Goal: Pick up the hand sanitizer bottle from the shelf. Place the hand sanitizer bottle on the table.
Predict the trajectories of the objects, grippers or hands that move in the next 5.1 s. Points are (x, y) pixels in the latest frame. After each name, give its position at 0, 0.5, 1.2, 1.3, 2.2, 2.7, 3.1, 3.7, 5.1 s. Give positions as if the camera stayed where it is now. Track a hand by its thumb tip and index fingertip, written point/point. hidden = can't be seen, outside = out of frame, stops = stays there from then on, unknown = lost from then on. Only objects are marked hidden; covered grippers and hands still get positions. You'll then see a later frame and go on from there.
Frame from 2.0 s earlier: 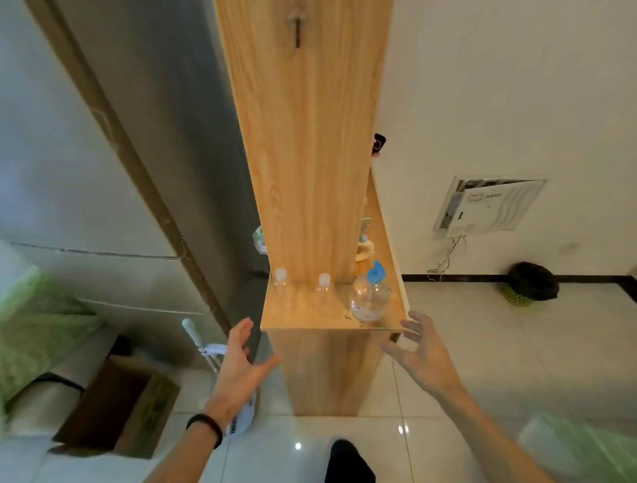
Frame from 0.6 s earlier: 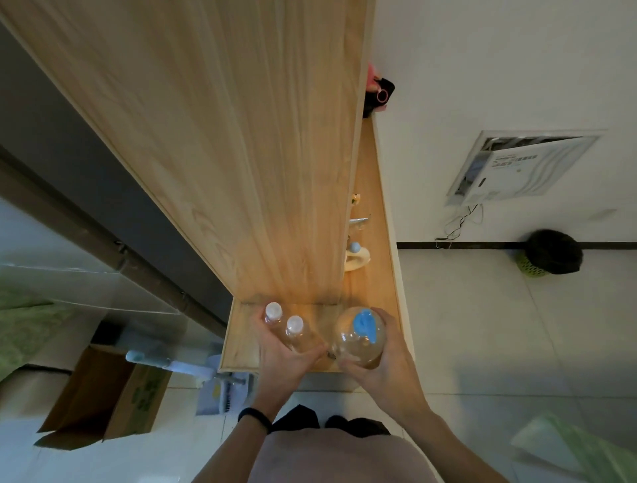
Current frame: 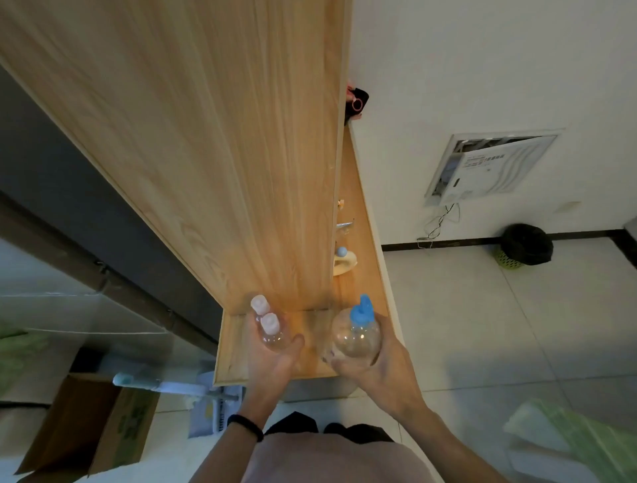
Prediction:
hand sanitizer bottle with blue pump: (356, 334) (365, 377) outside outside hidden hidden hidden hidden hidden
small clear plastic bottle: (264, 318) (276, 348) (281, 467) outside hidden hidden hidden hidden hidden
small clear plastic bottle: (275, 337) (302, 340) (311, 482) outside hidden hidden hidden hidden hidden
small translucent white bottle cap: (260, 304) (270, 321) (304, 427) (323, 465) hidden hidden hidden hidden hidden
small translucent white bottle cap: (270, 323) (291, 308) (335, 446) outside hidden hidden hidden hidden hidden
left hand: (297, 342)/(281, 318) (315, 367)/(320, 333) outside/(330, 470) outside unknown
right hand: (328, 361)/(358, 314) (343, 389)/(361, 355) outside outside unknown

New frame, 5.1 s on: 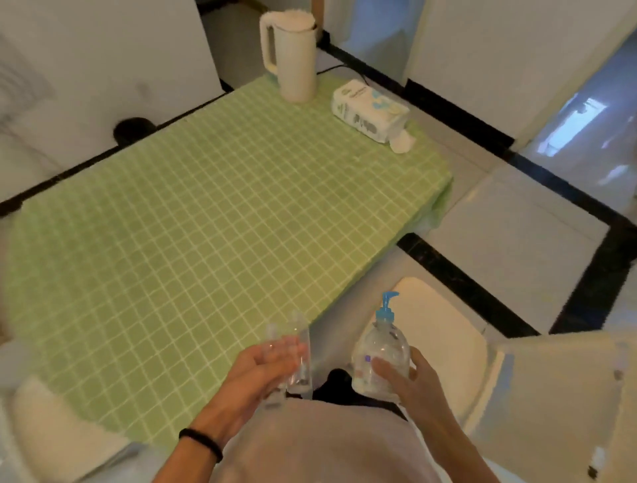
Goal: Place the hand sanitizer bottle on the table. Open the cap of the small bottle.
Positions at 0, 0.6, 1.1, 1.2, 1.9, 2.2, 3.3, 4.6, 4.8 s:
hand sanitizer bottle with blue pump: (380, 357) (327, 286) (319, 219) (327, 201) (341, 148) (348, 158) (358, 158) stops
small clear plastic bottle: (273, 370) (239, 349) (242, 278) (259, 253) (301, 185) (302, 189) (305, 190) (325, 202) (324, 203)
small clear plastic bottle: (299, 359) (255, 322) (250, 255) (265, 230) (314, 174) (318, 179) stops
small translucent white bottle cap: (271, 332) (224, 316) (230, 265) (248, 241) (297, 177) (297, 179) (302, 178) (335, 184) (343, 183)
small translucent white bottle cap: (298, 319) (239, 291) (237, 240) (255, 217) (310, 168) (309, 169) (314, 166) stops
left hand: (302, 367)/(306, 345) (263, 335)/(259, 313) (268, 270)/(253, 259) (281, 243)/(266, 234) (316, 188)/(305, 175) (319, 189)/(305, 178) (317, 195)/(303, 187) (338, 206)/(326, 193) (337, 206)/(325, 193)
right hand: (368, 358)/(385, 343) (327, 298)/(335, 279) (323, 245)/(326, 225) (328, 229)/(330, 212) (332, 175)/(335, 146) (334, 179)/(335, 147) (349, 181)/(353, 158) (342, 182)/(338, 167) (340, 183)/(334, 172)

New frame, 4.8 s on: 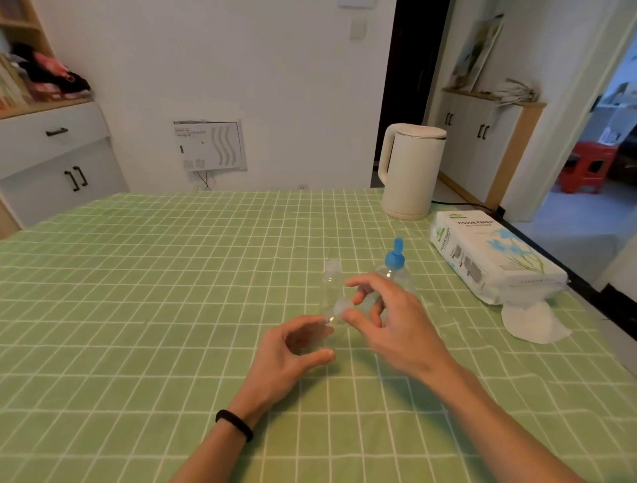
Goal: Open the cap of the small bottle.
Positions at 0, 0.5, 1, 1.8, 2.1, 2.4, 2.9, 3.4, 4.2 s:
small clear plastic bottle: (314, 333) (314, 330) (315, 334) (274, 302) (265, 293) (271, 293) stops
small clear plastic bottle: (332, 288) (332, 288) (332, 288) (332, 288) (332, 288) (332, 288) (332, 290) (320, 303) (321, 306)
small translucent white bottle cap: (342, 309) (345, 305) (345, 307) (450, 316) (441, 314) stops
small translucent white bottle cap: (332, 267) (332, 267) (332, 267) (332, 267) (332, 267) (332, 267) (335, 269) (340, 282) (339, 282)
left hand: (333, 354)/(327, 318) (335, 351)/(328, 314) (333, 353)/(325, 318) (289, 311)/(278, 290) (283, 310)/(273, 282) (288, 324)/(268, 297) (345, 300)/(328, 280) (344, 319)/(331, 296) (342, 323)/(330, 299)
right hand: (344, 310)/(345, 285) (349, 308)/(348, 284) (367, 300)/(359, 295) (438, 322)/(442, 311) (434, 321)/(435, 306) (438, 318)/(450, 298) (343, 281)/(349, 262) (334, 285)/(328, 281) (334, 289)/(328, 267)

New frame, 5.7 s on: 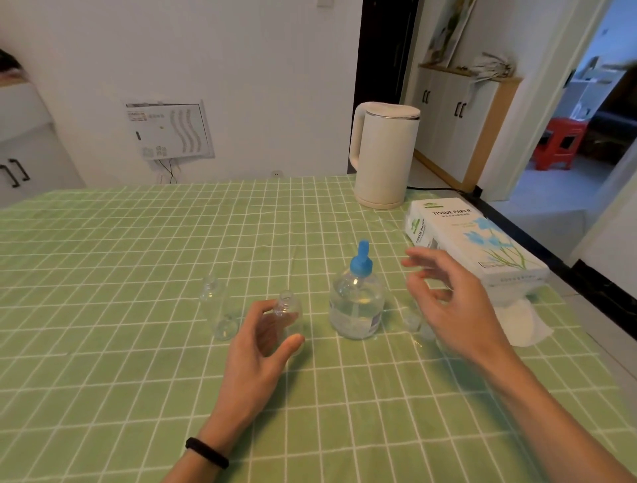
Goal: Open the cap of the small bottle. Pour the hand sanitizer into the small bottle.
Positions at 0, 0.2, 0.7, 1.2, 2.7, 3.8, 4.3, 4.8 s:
hand sanitizer bottle with blue pump: (357, 302) (356, 300) (342, 319) (343, 325) stops
small clear plastic bottle: (288, 321) (288, 322) (285, 327) (292, 301) stops
left hand: (300, 339)/(286, 309) (300, 340)/(285, 309) (300, 343)/(285, 311) (308, 319)/(297, 286) (304, 315)/(298, 271) (305, 315)/(295, 279) (308, 314)/(299, 273) (309, 316)/(302, 274)
right hand: (406, 277)/(406, 248) (357, 306)/(352, 257) (317, 329)/(355, 285) (341, 190)/(323, 235) (323, 244)/(311, 272) (317, 242)/(313, 266) (314, 239)/(313, 262) (315, 242)/(312, 267)

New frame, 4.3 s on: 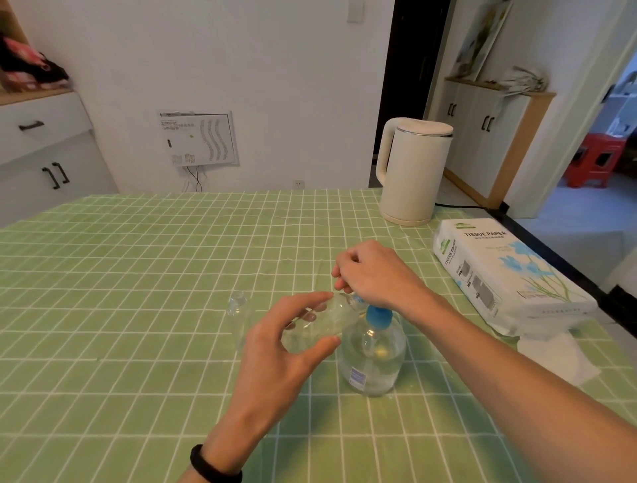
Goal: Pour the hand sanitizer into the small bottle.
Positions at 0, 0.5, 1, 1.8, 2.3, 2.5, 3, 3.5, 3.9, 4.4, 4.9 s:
right hand: (344, 259)/(341, 281) (345, 261)/(339, 287) (343, 243)/(328, 274) (340, 254)/(327, 273) (333, 244)/(322, 260) (338, 249)/(326, 266) (336, 249)/(325, 267) (340, 258)/(328, 278) (336, 243)/(323, 262) (340, 260)/(327, 276) (343, 246)/(329, 260)

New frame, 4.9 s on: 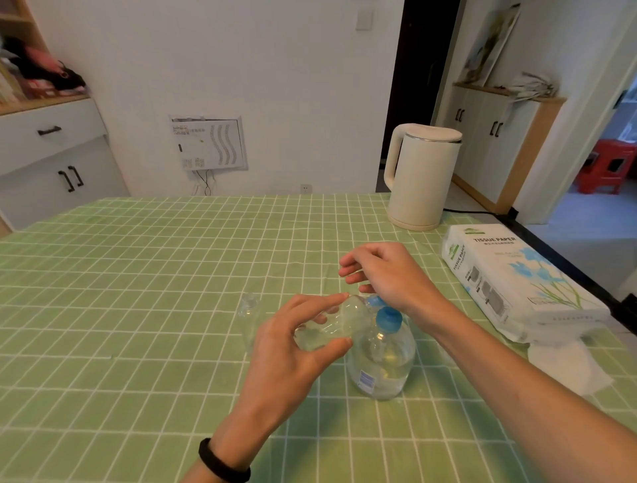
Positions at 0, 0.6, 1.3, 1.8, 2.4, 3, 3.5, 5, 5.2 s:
left hand: (348, 339)/(346, 293) (348, 337)/(347, 291) (346, 342)/(348, 297) (346, 343)/(343, 299) (357, 352)/(344, 296) (347, 347)/(348, 305) (347, 344)/(345, 299) stops
right hand: (352, 251)/(338, 264) (347, 253)/(334, 267) (347, 270)/(337, 281) (349, 270)/(338, 283) (343, 266)/(338, 282) (347, 273)/(338, 286) (348, 276)/(337, 286) (343, 270)/(336, 281) (349, 276)/(337, 286)

